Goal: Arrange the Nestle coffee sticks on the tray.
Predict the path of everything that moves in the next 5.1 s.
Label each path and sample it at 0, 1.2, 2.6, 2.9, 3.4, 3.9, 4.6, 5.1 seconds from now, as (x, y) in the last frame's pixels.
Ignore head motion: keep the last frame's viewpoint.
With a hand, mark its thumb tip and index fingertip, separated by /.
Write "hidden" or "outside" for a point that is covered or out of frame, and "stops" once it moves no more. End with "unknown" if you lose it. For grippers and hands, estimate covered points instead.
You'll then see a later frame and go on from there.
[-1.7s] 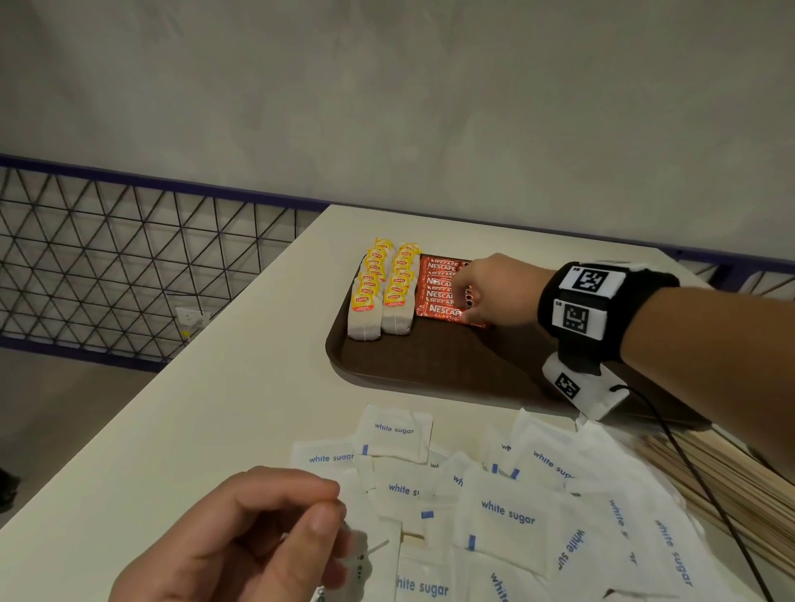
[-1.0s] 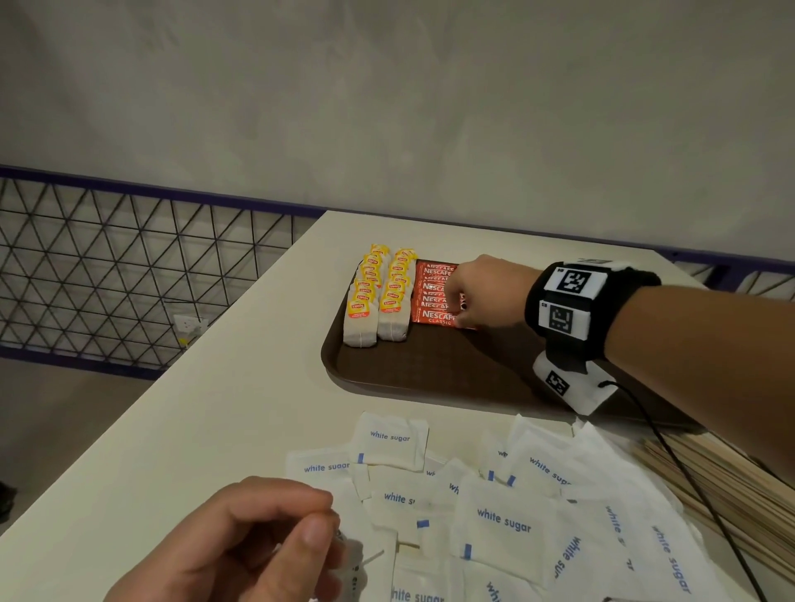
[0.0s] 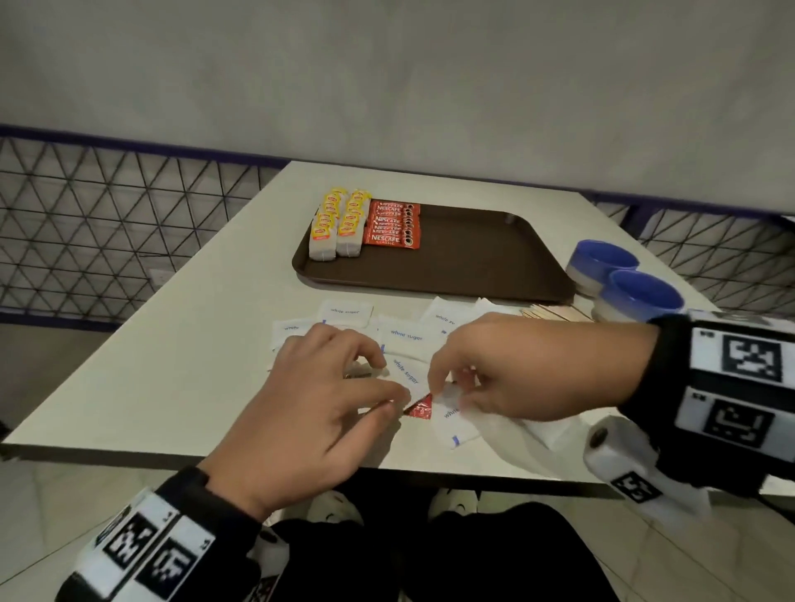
red Nescafe coffee stick: (420, 407) (412, 398) (408, 397) (406, 400) (414, 374) (420, 347) (438, 344) (418, 355)
pair of red Nescafe coffee sticks: hidden (468, 356) (510, 319) (531, 350) (483, 335) (479, 349) (471, 341) (442, 350)
left hand: (392, 406)/(408, 408) (415, 430)/(421, 398) (425, 415)/(396, 410) (418, 417)/(400, 413) (396, 377)/(397, 387) (412, 367)/(402, 358) (453, 396)/(431, 318) (449, 363)/(446, 350)
right hand: (446, 392)/(431, 397) (449, 355)/(496, 358) (522, 329)/(525, 312) (560, 386)/(578, 372) (507, 369)/(522, 358) (503, 374)/(511, 366) (507, 373)/(501, 373) (490, 395)/(475, 385)

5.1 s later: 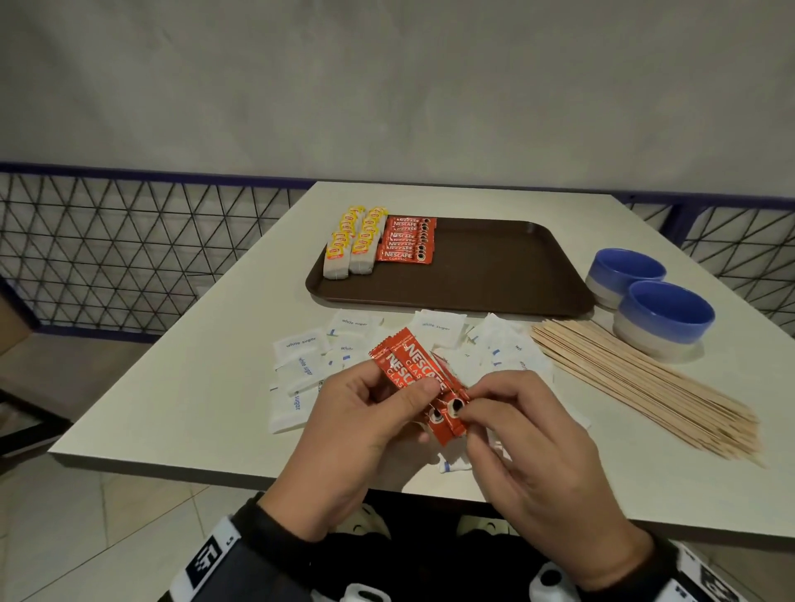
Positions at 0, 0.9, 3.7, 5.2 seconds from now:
red Nescafe coffee stick: (402, 377) (405, 380) (315, 364) (400, 269)
pair of red Nescafe coffee sticks: (430, 372) (433, 372) (402, 264) (402, 261)
left hand: (434, 385)/(437, 371) (439, 395)/(440, 379) (335, 372)/(318, 360) (334, 366)/(324, 366)
right hand: (473, 419)/(464, 407) (474, 428)/(454, 406) (407, 260)/(417, 243) (415, 270)/(425, 264)

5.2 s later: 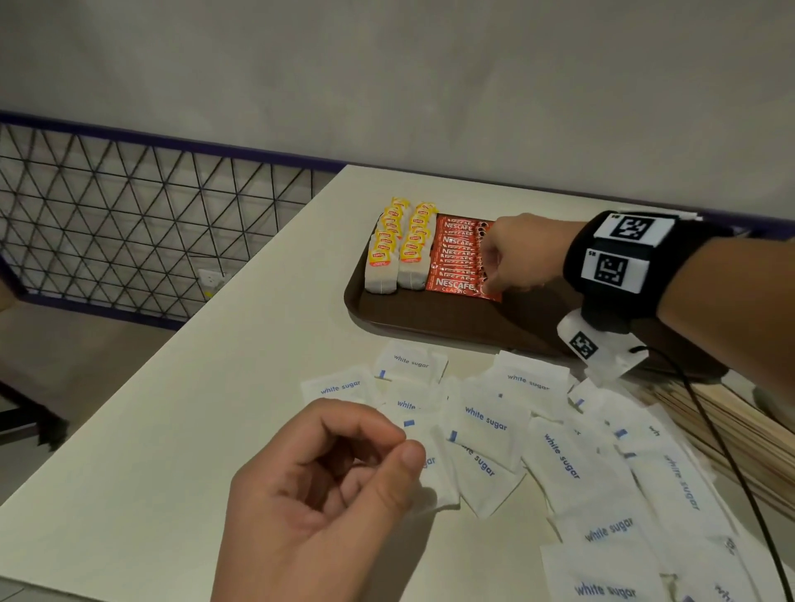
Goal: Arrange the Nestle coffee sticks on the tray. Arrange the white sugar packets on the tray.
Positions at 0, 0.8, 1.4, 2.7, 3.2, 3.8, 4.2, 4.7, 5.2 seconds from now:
white sugar packets: hidden (525, 352) (542, 453) (537, 454) (541, 352) hidden hidden hidden hidden
left hand: (440, 495)/(410, 478) (439, 476)/(440, 493) (592, 540)/(601, 530) (576, 557)/(605, 511) (541, 513)/(527, 446) unknown
right hand: (482, 290)/(494, 283) (542, 391)/(554, 375) (624, 581)/(641, 494) (625, 532)/(625, 513) (608, 387)/(587, 385) unknown

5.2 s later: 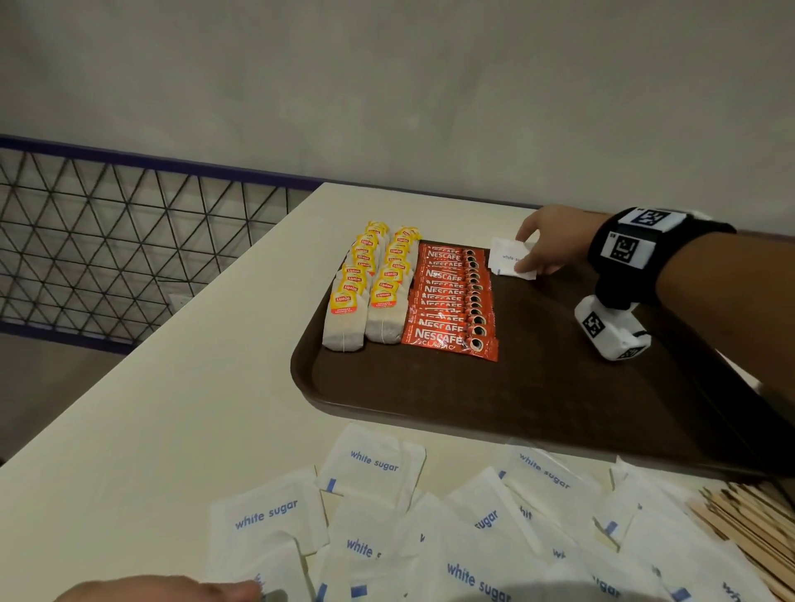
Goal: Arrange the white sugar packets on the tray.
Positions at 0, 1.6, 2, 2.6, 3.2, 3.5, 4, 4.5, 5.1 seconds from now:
white sugar packets: hidden (470, 571) (462, 570) (640, 515) (583, 546) (596, 503) (532, 578) outside outside

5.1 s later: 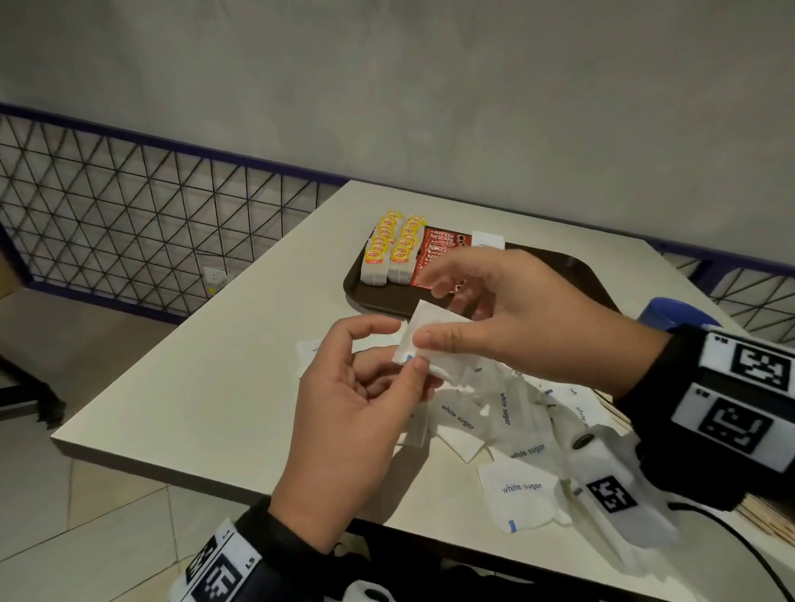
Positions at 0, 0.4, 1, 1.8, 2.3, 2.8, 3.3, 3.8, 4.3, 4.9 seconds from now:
white sugar packets: (436, 343) (458, 313) hidden hidden hidden (486, 249) stops
white sugar packets: hidden hidden (469, 378) (469, 378) (469, 378) (469, 378) (473, 348) (447, 423) (415, 385) (398, 370)
right hand: (416, 341)/(413, 292) (465, 327)/(460, 319) unknown

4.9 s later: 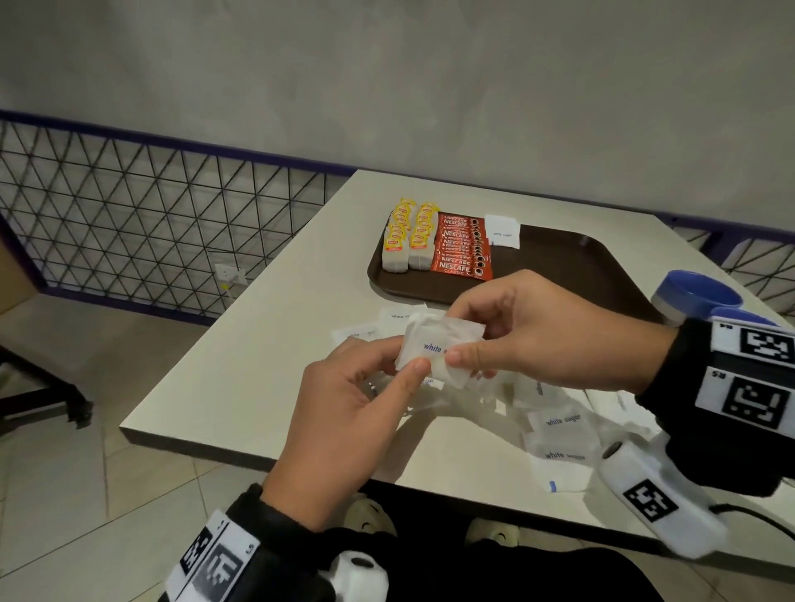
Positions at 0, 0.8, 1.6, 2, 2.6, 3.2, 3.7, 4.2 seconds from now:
white sugar packets: (439, 349) hidden (508, 242) stops
white sugar packets: (414, 336) (414, 336) (414, 336) (411, 341) (411, 364) (428, 374) (505, 406) (475, 386)

